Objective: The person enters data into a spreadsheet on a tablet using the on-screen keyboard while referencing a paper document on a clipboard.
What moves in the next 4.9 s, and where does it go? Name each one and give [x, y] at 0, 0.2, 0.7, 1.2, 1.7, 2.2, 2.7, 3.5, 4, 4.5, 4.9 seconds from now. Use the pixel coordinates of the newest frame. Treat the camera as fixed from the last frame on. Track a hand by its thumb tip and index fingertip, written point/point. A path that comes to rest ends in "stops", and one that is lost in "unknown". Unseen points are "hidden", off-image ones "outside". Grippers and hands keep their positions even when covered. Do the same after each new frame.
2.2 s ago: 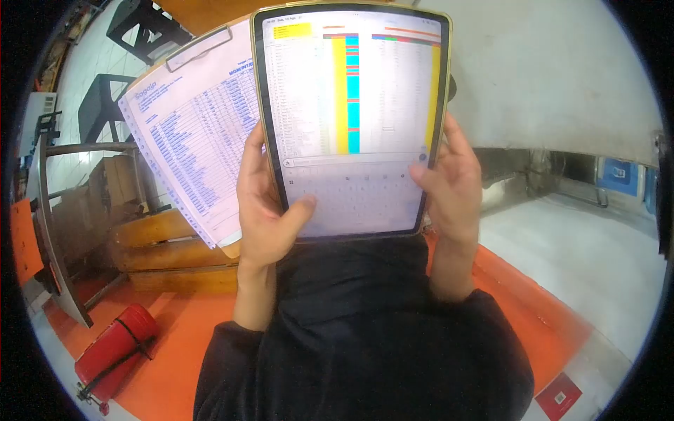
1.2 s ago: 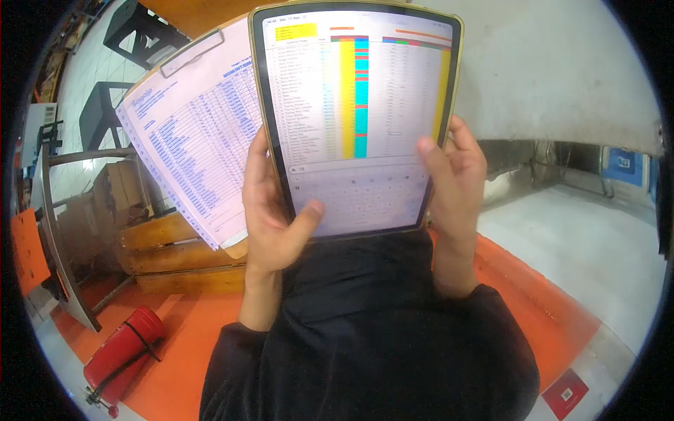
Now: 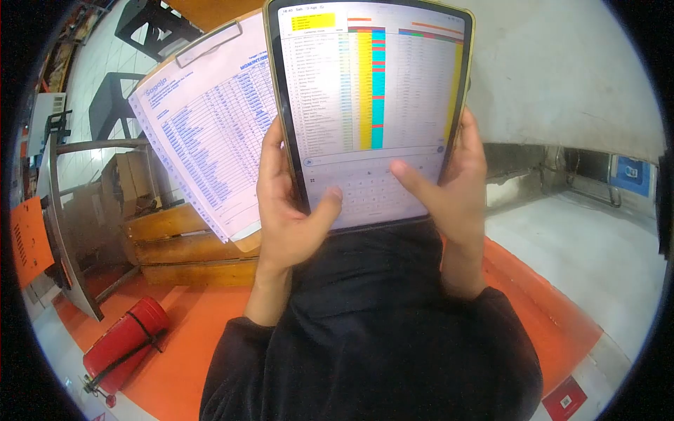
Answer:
tablet with yellow case: [370, 117] [370, 119] [384, 124] [385, 125] [386, 124] [386, 122] [379, 115] [371, 111] [381, 111] [386, 116] [394, 117]
left hand: [336, 191]/[290, 111] [335, 189]/[286, 110] [350, 200]/[297, 117] [350, 198]/[301, 117] unknown
right hand: [398, 161]/[439, 98] [415, 151]/[441, 104] [428, 143]/[446, 114] [432, 142]/[448, 115] [434, 139]/[449, 114] [440, 137]/[451, 113] [428, 158]/[456, 108] [436, 155]/[461, 104] [452, 153]/[476, 107] [451, 157]/[472, 110] [458, 159]/[484, 115]

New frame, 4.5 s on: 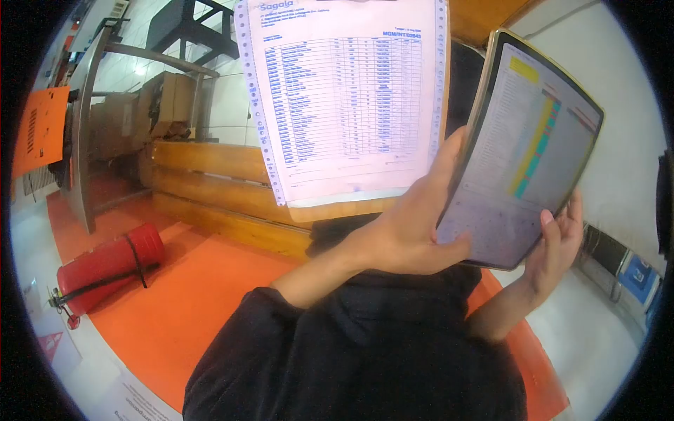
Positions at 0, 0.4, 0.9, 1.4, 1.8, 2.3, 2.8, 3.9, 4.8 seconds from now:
tablet with yellow case: [516, 154] [519, 157] [510, 151] [510, 150] [513, 155] [511, 149] [516, 154] [520, 170] [513, 154]
left hand: [469, 233]/[458, 131] [461, 227]/[457, 128] [447, 181]/[436, 100] [471, 206]/[451, 105] [476, 217]/[454, 113] [455, 215]/[448, 106] [468, 219]/[449, 108] [472, 229]/[455, 121] [455, 213]/[441, 112]
right hand: [546, 211]/[568, 177] [546, 215]/[572, 185] [538, 222]/[566, 168] [526, 218]/[563, 166] [526, 206]/[562, 166] [523, 219]/[561, 165] [547, 206]/[568, 169] [558, 210]/[559, 186] [527, 222]/[566, 176]

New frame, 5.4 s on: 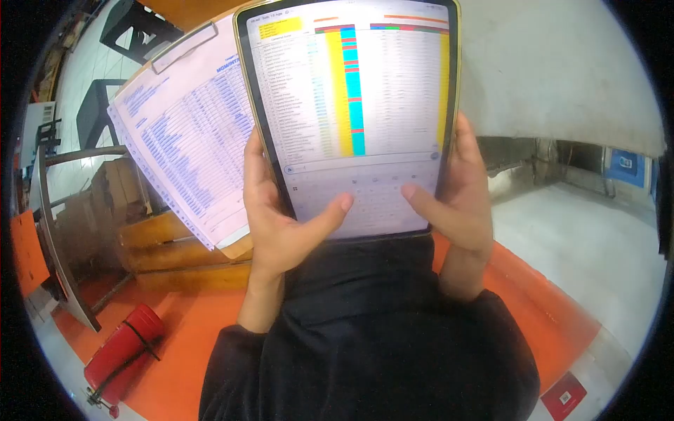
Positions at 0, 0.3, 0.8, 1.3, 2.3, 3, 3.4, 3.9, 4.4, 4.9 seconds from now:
left hand: [349, 195]/[277, 111] [347, 195]/[276, 111] [346, 195]/[276, 111] [343, 195]/[275, 110] [330, 196]/[271, 116] [307, 173]/[263, 116] [319, 189]/[268, 114] [323, 193]/[269, 116] stops
right hand: [410, 186]/[440, 101] [430, 192]/[450, 105] [407, 190]/[440, 95] [437, 193]/[449, 102] [428, 188]/[447, 106] [427, 184]/[446, 101] [437, 190]/[448, 102] [414, 181]/[442, 100] [436, 161]/[440, 104] [437, 163]/[446, 104]

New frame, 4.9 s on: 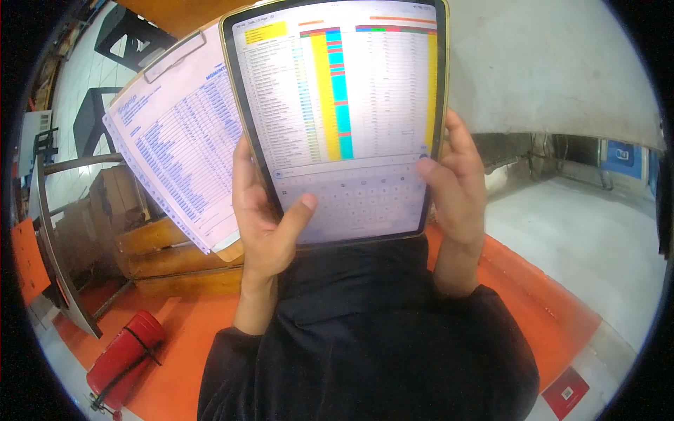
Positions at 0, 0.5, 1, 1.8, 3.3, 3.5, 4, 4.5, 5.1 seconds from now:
tablet with yellow case: [341, 124] [343, 125] [342, 127] [342, 126] [348, 127] [343, 126] [341, 125] [341, 125] [322, 125]
left hand: [311, 196]/[256, 120] [314, 196]/[261, 121] [318, 198]/[265, 124] [316, 196]/[264, 121] [309, 204]/[267, 123] [301, 196]/[264, 121] [294, 198]/[260, 119] [298, 196]/[263, 122] [267, 186]/[250, 122]
right hand: [420, 161]/[429, 102] [418, 166]/[431, 104] [392, 177]/[422, 105] [392, 172]/[422, 101] [378, 150]/[415, 109] [383, 151]/[414, 107] [392, 147]/[414, 104] [392, 147]/[413, 107] [390, 170]/[411, 95]

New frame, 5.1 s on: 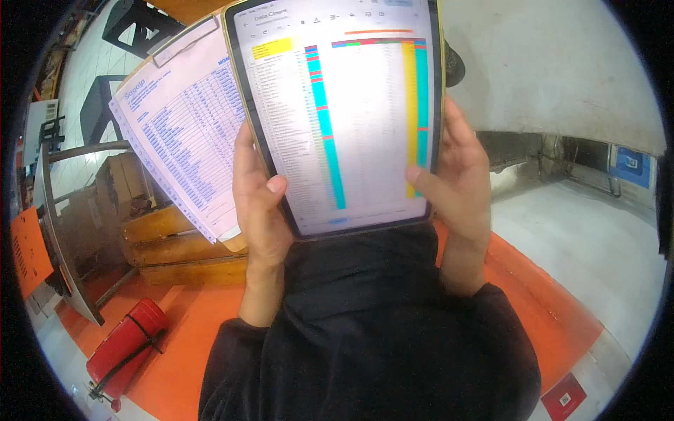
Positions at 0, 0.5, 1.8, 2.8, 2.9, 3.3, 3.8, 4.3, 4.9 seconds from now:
tablet with yellow case: [341, 114] [340, 113] [338, 111] [329, 98] [330, 98] [337, 99] [338, 100] [334, 114] [353, 109]
left hand: [283, 176]/[265, 108] [278, 179]/[261, 106] [288, 178]/[259, 108] [290, 187]/[253, 113] [293, 186]/[255, 111] [300, 191]/[257, 118] [298, 195]/[253, 117] [289, 192]/[249, 117] [319, 195]/[265, 115]
right hand: [410, 164]/[433, 88] [409, 168]/[437, 91] [387, 182]/[425, 87] [401, 164]/[434, 92] [405, 157]/[436, 93] [420, 143]/[435, 96] [422, 143]/[438, 97] [394, 138]/[419, 92] [389, 135]/[426, 87]

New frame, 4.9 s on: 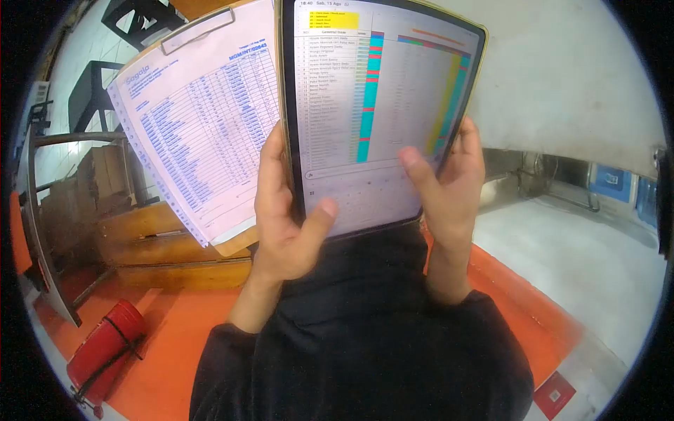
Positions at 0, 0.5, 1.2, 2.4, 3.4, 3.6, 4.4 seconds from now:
tablet with yellow case: [376, 121] [372, 124] [363, 110] [359, 124] [349, 119] [352, 117] [350, 126]
left hand: [340, 201]/[284, 117] [342, 209]/[286, 122] [325, 206]/[283, 119] [325, 210]/[273, 120] [312, 205]/[261, 117] [315, 208]/[262, 116] [319, 209]/[267, 118]
right hand: [406, 148]/[440, 106] [397, 148]/[435, 110] [413, 148]/[433, 106] [408, 145]/[426, 113] [386, 178]/[430, 98] [372, 179]/[443, 93] [415, 173]/[439, 101]

